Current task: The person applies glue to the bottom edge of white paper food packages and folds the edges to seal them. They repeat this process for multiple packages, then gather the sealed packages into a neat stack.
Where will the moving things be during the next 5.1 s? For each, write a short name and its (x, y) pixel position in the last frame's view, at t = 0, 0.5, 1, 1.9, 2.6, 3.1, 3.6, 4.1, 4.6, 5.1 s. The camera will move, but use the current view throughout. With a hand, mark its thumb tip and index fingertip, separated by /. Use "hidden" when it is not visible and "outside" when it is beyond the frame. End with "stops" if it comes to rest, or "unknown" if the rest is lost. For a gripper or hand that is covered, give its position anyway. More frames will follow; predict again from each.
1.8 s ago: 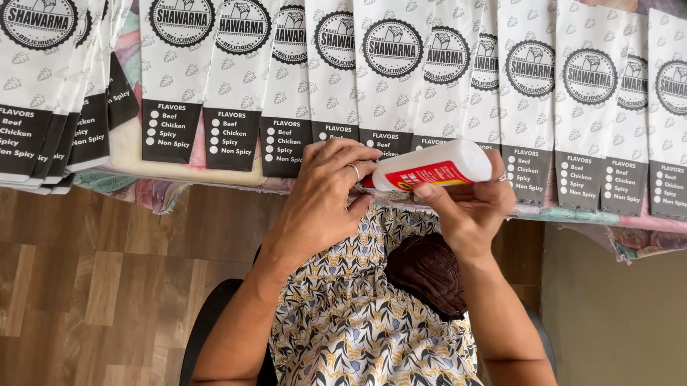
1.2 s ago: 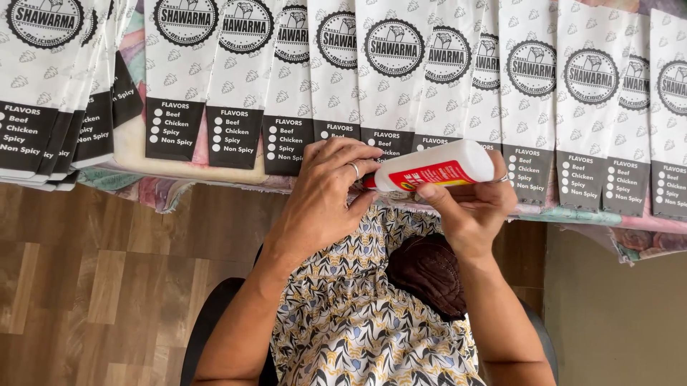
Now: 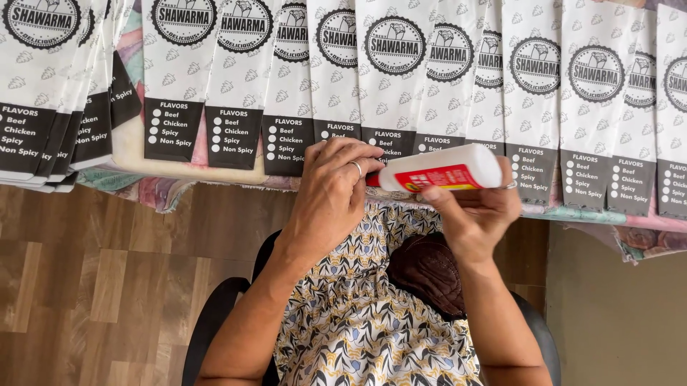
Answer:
white glue bottle with red label: (438, 173) (448, 161) (375, 158) (425, 166) (411, 164) (396, 149) (313, 143) (312, 147) (344, 155) (357, 160)
left hand: (359, 175)/(379, 173) (327, 166)/(330, 163) (320, 189)/(328, 164) (331, 178)/(330, 158) (313, 172)/(329, 159) (276, 161)/(271, 150) (268, 185)/(270, 150) (270, 186)/(269, 156) (276, 176)/(265, 156) (254, 167)/(264, 157)
right hand: (423, 188)/(463, 164) (439, 176)/(481, 152) (372, 176)/(397, 147) (413, 180)/(437, 188) (399, 180)/(431, 164) (386, 168)/(421, 151) (307, 164)/(334, 174) (307, 170)/(320, 152) (336, 173)/(363, 155) (352, 177)/(380, 190)

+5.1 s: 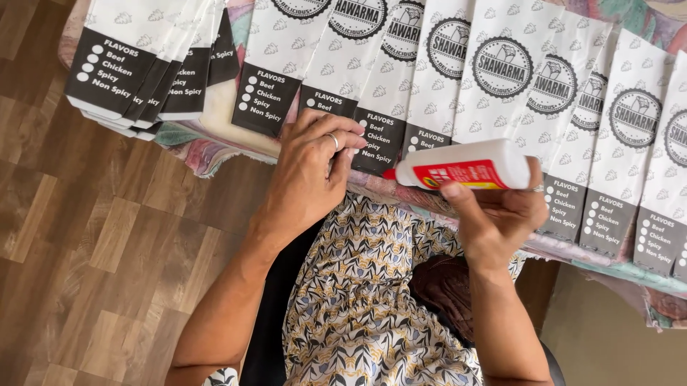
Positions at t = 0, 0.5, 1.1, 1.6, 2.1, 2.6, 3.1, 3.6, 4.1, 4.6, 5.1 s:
white glue bottle with red label: (459, 168) (471, 163) (365, 127) (396, 128) (404, 128) (393, 135) (362, 120) (334, 100) (289, 90) (277, 79) (316, 94)
left hand: (348, 152)/(361, 145) (336, 151)/(360, 139) (301, 163)/(301, 124) (301, 161)/(304, 126) (304, 150)/(299, 130) (288, 146)/(296, 131) (272, 138)/(297, 130) (242, 123)/(242, 112) (233, 143)/(243, 110) (235, 143)/(242, 119) (246, 131)/(245, 116)
right hand: (450, 184)/(475, 203) (461, 179)/(487, 194) (345, 150)/(380, 132) (377, 147)/(407, 128) (384, 146)/(422, 137) (376, 154)/(393, 142) (340, 145)/(362, 119) (311, 126)/(346, 106) (261, 118)/(277, 88) (253, 113)/(272, 71) (291, 122)/(318, 89)

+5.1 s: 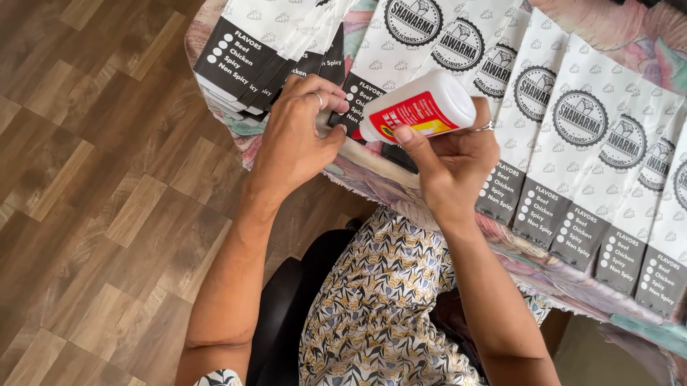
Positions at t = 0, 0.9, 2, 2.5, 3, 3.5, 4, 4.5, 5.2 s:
white glue bottle with red label: (416, 109) (427, 103) outside outside outside outside stops
left hand: (339, 131)/(344, 117) (323, 115)/(349, 107) (510, 181)/(522, 174) unknown
right hand: (399, 129)/(435, 105) (402, 123)/(426, 106) outside outside outside outside outside outside outside

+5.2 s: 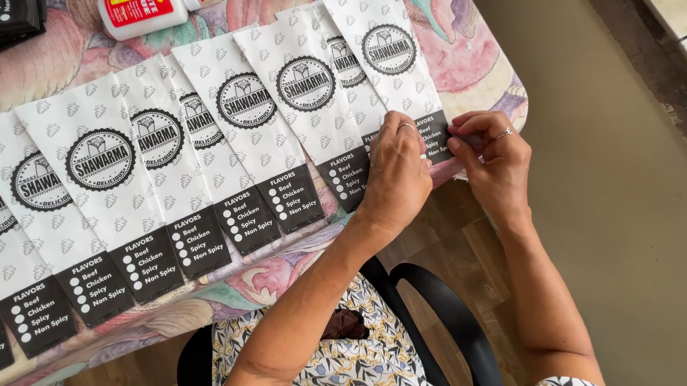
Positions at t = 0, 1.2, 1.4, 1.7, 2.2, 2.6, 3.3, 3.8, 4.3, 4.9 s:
left hand: (427, 162)/(420, 157) (446, 183)/(462, 169) (435, 193)/(449, 182) (430, 221)/(434, 224) (394, 190)/(396, 176) (392, 187)/(391, 178) (391, 179)/(387, 179) (396, 176)/(385, 170) (391, 178)/(384, 167) (345, 217)/(346, 207)
right hand: (448, 140)/(460, 136) (455, 139)/(459, 137) (454, 139)/(459, 137) (454, 138)/(448, 139) (400, 178)/(397, 167) (412, 179)/(414, 173) (409, 168)/(423, 169) (415, 161)/(426, 159) (400, 166)/(418, 157) (416, 165)/(391, 161)

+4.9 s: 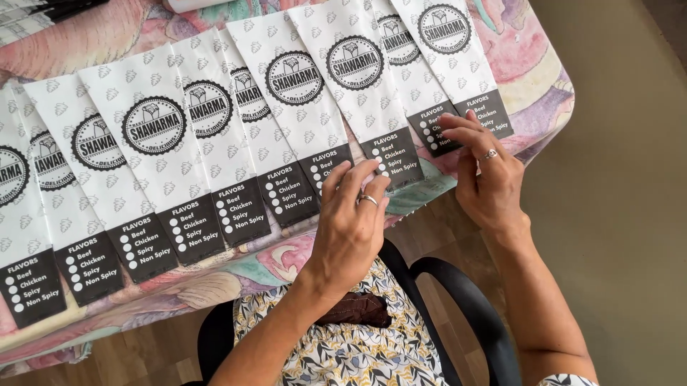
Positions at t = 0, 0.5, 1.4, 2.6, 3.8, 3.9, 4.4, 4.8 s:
left hand: (384, 197)/(387, 186) (393, 191)/(391, 187) (387, 181)/(380, 184) (390, 179)/(383, 173) (344, 214)/(342, 210) (343, 211)/(341, 210) (339, 202)/(331, 210) (329, 205)/(323, 200)
right hand: (462, 149)/(438, 142) (412, 177)/(415, 177) (402, 169)/(426, 165) (409, 160)/(416, 159) (363, 197)/(361, 200) (362, 195)/(361, 198) (356, 189)/(367, 188) (355, 181)/(359, 176)

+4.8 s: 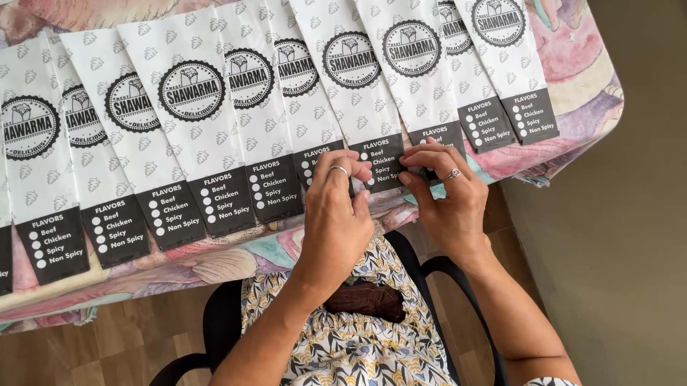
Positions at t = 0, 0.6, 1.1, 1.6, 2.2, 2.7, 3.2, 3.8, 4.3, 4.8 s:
white shawarma paper package: (304, 104) (304, 104) (302, 103) (307, 108) (306, 108) (303, 110) (302, 108) (299, 109) (288, 100) (288, 100)
left hand: (367, 192)/(364, 185) (372, 192)/(374, 176) (321, 214)/(319, 197) (326, 217)/(325, 211) (323, 202)/(316, 210) (321, 200)/(313, 192) (315, 203)/(311, 187) (318, 215)/(321, 190) (267, 231)/(262, 217) (281, 232)/(283, 229)
right hand: (399, 169)/(406, 164) (385, 173)/(400, 160) (398, 173)/(376, 166) (351, 203)/(348, 198) (343, 189)/(352, 191) (345, 183)/(347, 182) (330, 187)/(341, 175) (350, 185)/(341, 183) (294, 217)/(285, 203) (304, 218)/(303, 217)

